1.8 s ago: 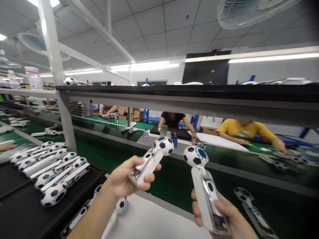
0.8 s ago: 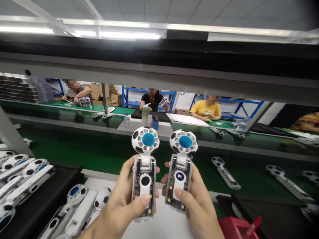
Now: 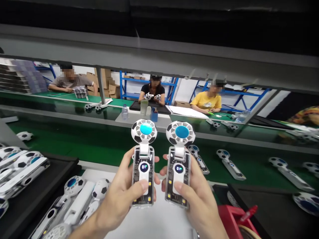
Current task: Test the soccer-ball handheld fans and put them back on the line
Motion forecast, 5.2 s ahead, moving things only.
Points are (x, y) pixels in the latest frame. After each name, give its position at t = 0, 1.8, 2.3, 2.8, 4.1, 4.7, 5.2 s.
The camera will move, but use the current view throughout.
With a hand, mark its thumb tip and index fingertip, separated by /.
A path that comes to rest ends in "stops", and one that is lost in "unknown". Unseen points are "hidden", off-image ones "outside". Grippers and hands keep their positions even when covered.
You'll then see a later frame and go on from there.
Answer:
soccer-ball handheld fan: (144, 163) (93, 171) hidden hidden (128, 179) stops
soccer-ball handheld fan: (179, 164) hidden hidden (184, 165) (197, 208) stops
soccer-ball handheld fan: (95, 202) (95, 202) (95, 202) (95, 202) (95, 202) (94, 215) (84, 236)
left hand: (149, 176)/(145, 150) (126, 157)/(128, 160) (112, 162)/(112, 164) unknown

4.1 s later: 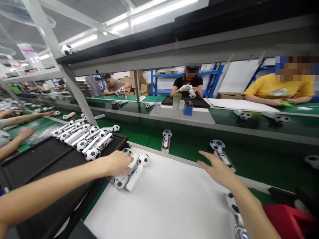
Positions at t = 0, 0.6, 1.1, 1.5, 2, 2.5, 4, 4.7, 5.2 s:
soccer-ball handheld fan: (138, 171) (143, 170) (143, 170) (143, 170) (143, 170) (143, 170) (148, 173) (161, 180) (164, 185)
left hand: (131, 168)/(132, 165) (137, 188)/(137, 175) (133, 178)/(135, 175) (124, 172)/(128, 168) (123, 170)/(125, 170) (136, 171)/(139, 167) (150, 181)/(148, 166) (162, 196)/(163, 176) (162, 202)/(158, 195)
right hand: (201, 160)/(200, 152) (215, 204)/(219, 194) (213, 204)/(212, 194) (151, 186)/(145, 182) (129, 173)/(132, 173) (156, 175)/(157, 176) (176, 173)/(176, 174) (170, 175)/(169, 173) (174, 181)/(171, 165)

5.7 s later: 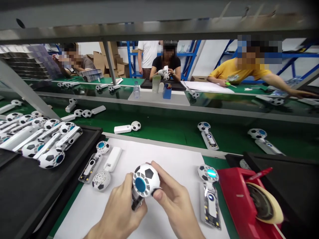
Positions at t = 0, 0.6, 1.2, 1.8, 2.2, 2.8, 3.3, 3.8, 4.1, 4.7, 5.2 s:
soccer-ball handheld fan: (143, 185) (147, 182) (149, 198) (149, 202) (150, 194) (149, 192) (148, 191) (148, 180) (145, 181) (140, 185) (139, 173)
soccer-ball handheld fan: (128, 127) (128, 127) (128, 127) (128, 127) (128, 127) (128, 127) (128, 127) (128, 127) (128, 127) (176, 135) (183, 132)
left hand: (139, 196)/(137, 188) (142, 194)/(143, 168) (158, 200)/(145, 175) (146, 195)/(146, 177) (133, 196)/(147, 173) (168, 222)/(155, 171) (166, 210)/(159, 176) (156, 186)/(153, 165) (142, 167)/(148, 157) (147, 169)/(147, 173) (143, 173)/(143, 167)
right hand: (155, 188)/(152, 163) (154, 185)/(154, 164) (155, 230)/(161, 185) (153, 231)/(165, 190) (157, 213)/(163, 179) (159, 202)/(157, 175) (159, 198)/(156, 173) (154, 186)/(157, 162) (148, 180)/(152, 158) (166, 134)/(169, 133) (175, 134)/(179, 132)

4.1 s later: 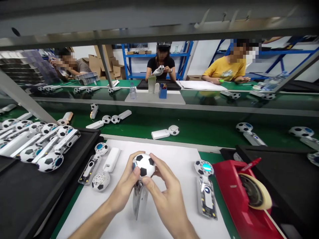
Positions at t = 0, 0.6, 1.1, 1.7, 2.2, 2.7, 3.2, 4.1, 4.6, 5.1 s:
soccer-ball handheld fan: (142, 178) (138, 184) (137, 172) (140, 119) (154, 128) (152, 124) (154, 127) (149, 133) (53, 132) (136, 142)
soccer-ball handheld fan: (165, 133) (172, 133) (179, 130) (188, 121) (189, 123) (185, 122) (185, 124) (188, 125) (182, 134) (178, 141)
left hand: (139, 164)/(145, 155) (145, 167)/(145, 172) (141, 171)/(141, 166) (151, 135)/(135, 116) (160, 137)/(154, 122) (161, 137)/(157, 123) (161, 134)/(159, 124) (152, 127)/(155, 126) (71, 119)/(73, 127) (142, 133)/(138, 133)
right hand: (145, 176)/(149, 155) (162, 134)/(166, 132) (172, 133)/(175, 131) (190, 129)/(182, 119) (185, 136)/(182, 120) (181, 134)/(180, 118) (183, 131)/(181, 118) (188, 127)/(185, 124) unknown

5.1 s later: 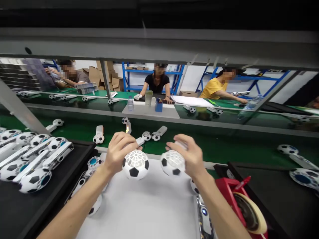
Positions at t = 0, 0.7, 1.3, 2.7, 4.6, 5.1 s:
soccer-ball handheld fan: (134, 158) (135, 128) (197, 140) stops
soccer-ball handheld fan: (175, 158) (211, 153) (259, 147) stops
soccer-ball handheld fan: (143, 139) (143, 139) (147, 135) (145, 137) (145, 146) (91, 148)
soccer-ball handheld fan: (159, 133) (159, 133) (182, 115) (180, 125) (175, 135) (178, 133)
left hand: (140, 148)/(137, 148) (131, 131)/(127, 127) (152, 136)/(150, 136) (149, 147)/(148, 137) (152, 152)/(152, 145) (108, 135)/(104, 138)
right hand: (170, 148)/(170, 141) (172, 131)/(173, 126) (172, 125)/(173, 120) (174, 147)/(175, 130) (169, 147)/(170, 138) unknown

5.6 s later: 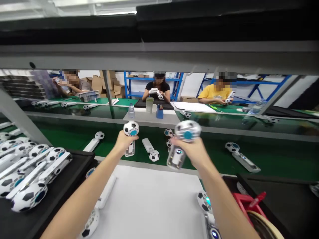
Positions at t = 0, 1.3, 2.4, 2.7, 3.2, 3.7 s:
soccer-ball handheld fan: (131, 137) (161, 149) stops
soccer-ball handheld fan: (182, 143) (192, 152) stops
soccer-ball handheld fan with glowing light: (169, 133) (196, 121) (178, 155) (177, 154) (174, 153) (174, 153)
soccer-ball handheld fan: (151, 150) hidden (150, 154) (150, 154) stops
right hand: (173, 138)/(174, 138) (190, 120)/(186, 122) (173, 169)/(176, 144) (173, 171)/(177, 144) (171, 170)/(175, 143) (173, 166)/(176, 142)

